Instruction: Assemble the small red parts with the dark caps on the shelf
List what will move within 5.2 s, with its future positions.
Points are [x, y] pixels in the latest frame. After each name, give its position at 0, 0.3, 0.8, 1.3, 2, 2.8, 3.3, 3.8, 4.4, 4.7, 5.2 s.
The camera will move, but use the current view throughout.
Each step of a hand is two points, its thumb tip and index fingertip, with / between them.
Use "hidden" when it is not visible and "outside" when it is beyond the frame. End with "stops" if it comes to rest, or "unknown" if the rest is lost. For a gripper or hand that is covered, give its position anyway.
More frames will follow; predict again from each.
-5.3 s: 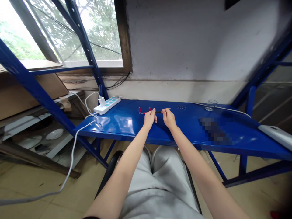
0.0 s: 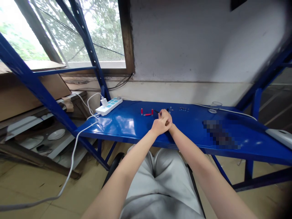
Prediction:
left hand: [170, 122]/[169, 122] [164, 117]/[164, 116] [161, 113]/[162, 112] [160, 113]/[161, 114] [159, 112]/[159, 119] [158, 113]/[160, 115] [158, 112]/[158, 118] stops
right hand: [160, 114]/[160, 114] [166, 113]/[166, 114] [169, 113]/[167, 116] [168, 112]/[167, 118] [167, 113]/[166, 119] [166, 113]/[166, 118] [166, 113]/[165, 119] [165, 114]/[165, 119] [165, 115]/[163, 117] [165, 115]/[163, 116] [165, 116]/[163, 114]

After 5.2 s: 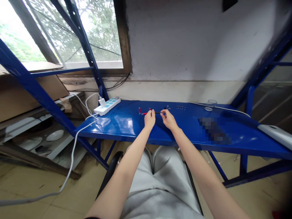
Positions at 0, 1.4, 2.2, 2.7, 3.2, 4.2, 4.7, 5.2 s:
small black part: [157, 113] [158, 115] [160, 115] [167, 112] [165, 111] stops
right hand: [161, 114]/[160, 112] [159, 117]/[159, 117] [159, 118]/[160, 119] [167, 115]/[168, 116] [164, 113]/[166, 114] [167, 113]/[168, 114] stops

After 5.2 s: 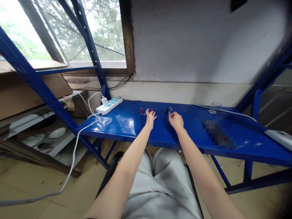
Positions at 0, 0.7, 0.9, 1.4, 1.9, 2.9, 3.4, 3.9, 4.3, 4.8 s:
small red part: [152, 111] [157, 113] [158, 113] [158, 112] [159, 112] [160, 115] [166, 113] stops
translucent cap: hidden hidden hidden [161, 113] [163, 114] [171, 115] stops
left hand: [152, 112]/[148, 108] [158, 112]/[157, 108] [158, 112]/[158, 110] [157, 111]/[156, 111] [161, 114]/[160, 111] [164, 116]/[163, 114] [168, 115]/[167, 114] [168, 115]/[166, 116] [167, 116]/[164, 114] [149, 119]/[151, 112]
right hand: [170, 116]/[170, 117] [162, 115]/[161, 118] [162, 114]/[161, 119] [163, 115]/[162, 113] [163, 117]/[161, 116] [171, 117]/[171, 118] stops

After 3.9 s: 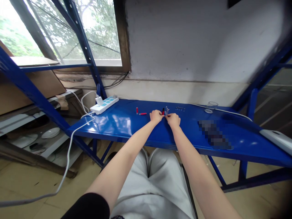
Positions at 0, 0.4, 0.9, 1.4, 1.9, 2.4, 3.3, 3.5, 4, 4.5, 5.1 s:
small red part: [143, 114] [143, 114] [145, 113] [147, 113] [149, 113] [152, 114] [151, 112] [155, 113] [161, 114] stops
translucent cap: hidden hidden hidden hidden [152, 115] [154, 115] [157, 116] [167, 115] stops
left hand: [164, 115]/[162, 115] [163, 115]/[160, 114] [145, 118]/[146, 111] [144, 118]/[149, 111] [152, 113]/[151, 109] [154, 113]/[151, 112] [153, 112]/[151, 112] [157, 116]/[155, 115] [163, 116]/[162, 115] [163, 118]/[162, 118] [163, 116]/[159, 115]
right hand: [166, 116]/[167, 117] [166, 116]/[167, 117] [167, 116]/[167, 117] [166, 113]/[166, 116] [156, 116]/[155, 118] [155, 116]/[156, 118] [160, 120]/[160, 120] [167, 119]/[166, 119] stops

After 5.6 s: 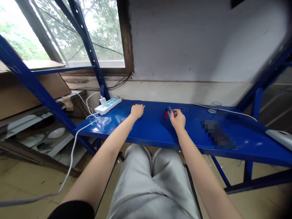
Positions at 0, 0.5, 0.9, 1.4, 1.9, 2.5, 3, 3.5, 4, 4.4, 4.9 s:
small red part: [146, 112] [151, 113] [155, 116] [154, 114] [156, 111] [165, 117] [165, 118] [165, 117] [164, 115] stops
translucent cap: hidden [155, 115] [156, 115] [159, 115] [166, 116] [170, 117] stops
left hand: [144, 107]/[142, 108] [149, 108]/[153, 114] [154, 110]/[156, 116] [152, 108]/[154, 114] [159, 113]/[158, 112] [167, 120]/[166, 119] [165, 120]/[164, 114] [165, 119]/[166, 118] [163, 115]/[163, 115] stops
right hand: [173, 112]/[172, 111] [161, 116]/[160, 116] [157, 117]/[158, 119] [159, 117]/[158, 114] [166, 118]/[166, 118] [169, 120]/[170, 120] [169, 121]/[171, 120] [170, 120]/[171, 121] [169, 120]/[169, 121] stops

